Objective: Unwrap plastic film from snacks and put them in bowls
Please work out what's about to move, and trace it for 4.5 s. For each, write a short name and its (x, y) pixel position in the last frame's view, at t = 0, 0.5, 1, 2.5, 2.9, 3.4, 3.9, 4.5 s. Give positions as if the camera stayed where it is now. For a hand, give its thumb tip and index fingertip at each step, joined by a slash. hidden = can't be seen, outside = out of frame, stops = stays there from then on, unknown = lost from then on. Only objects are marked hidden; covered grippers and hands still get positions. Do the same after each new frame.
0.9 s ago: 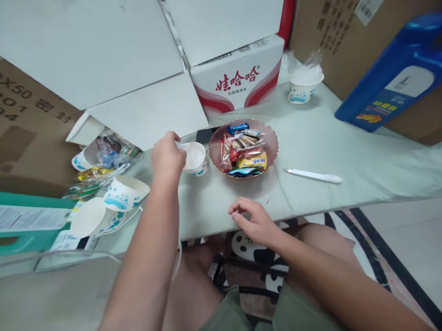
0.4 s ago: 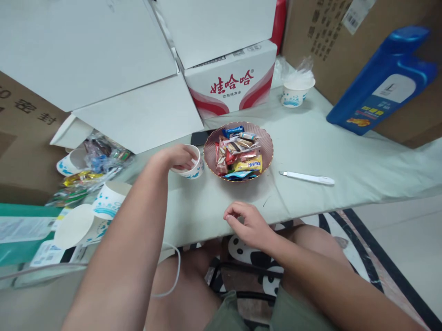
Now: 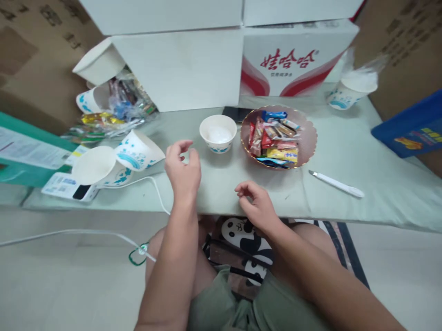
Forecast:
white paper bowl with blue pattern: (138, 152) (128, 150) (129, 141) (161, 133) stops
yellow snack pack in clear film: (102, 120) (102, 120) (102, 120) (102, 120) (96, 128) (94, 100) (249, 175) (254, 180)
left hand: (193, 150)/(194, 143) (157, 158)/(149, 145) (149, 160)/(142, 148) (118, 147)/(118, 147) (111, 154)/(111, 153) (116, 158)/(117, 160) (230, 179)/(218, 156) (242, 179)/(236, 171)
right hand: (244, 201)/(236, 195) (200, 189)/(191, 183) (212, 197)/(205, 196) (111, 119)/(111, 119) (112, 135)/(98, 126) (93, 107)/(93, 96) unknown

